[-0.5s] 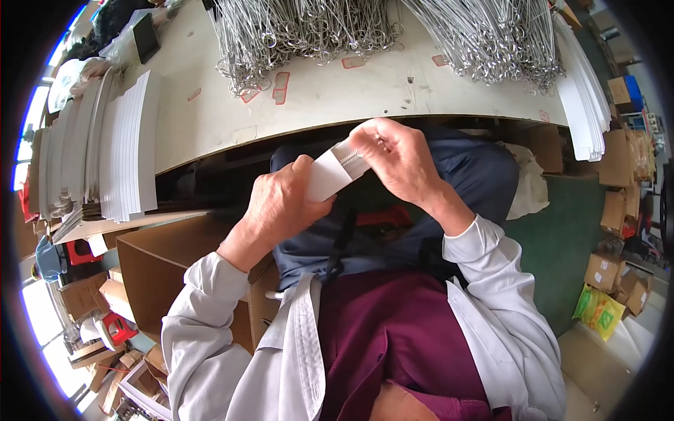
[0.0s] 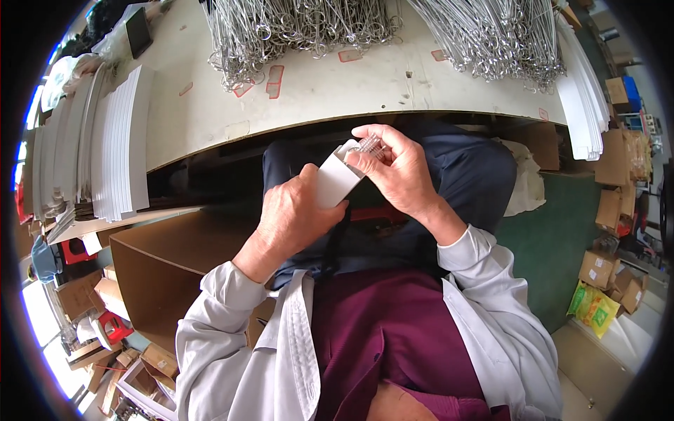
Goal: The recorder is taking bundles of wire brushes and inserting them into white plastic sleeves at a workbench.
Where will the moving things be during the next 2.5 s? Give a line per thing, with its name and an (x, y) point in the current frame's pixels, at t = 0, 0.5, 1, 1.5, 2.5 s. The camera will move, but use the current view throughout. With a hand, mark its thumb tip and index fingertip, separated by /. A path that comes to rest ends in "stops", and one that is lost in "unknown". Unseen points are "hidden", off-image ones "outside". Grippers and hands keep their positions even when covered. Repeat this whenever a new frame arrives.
white cardboard sleeve box: (336, 180) (333, 187) (335, 193) (343, 193) (337, 198)
left hand: (338, 206)/(312, 186) (345, 205)/(317, 193) (346, 214)/(318, 195) (354, 213)/(337, 161) (352, 205)/(330, 174)
right hand: (349, 156)/(355, 136) (341, 170)/(340, 146) (350, 194)/(340, 174) (369, 181)/(350, 168) (343, 189)/(343, 184)

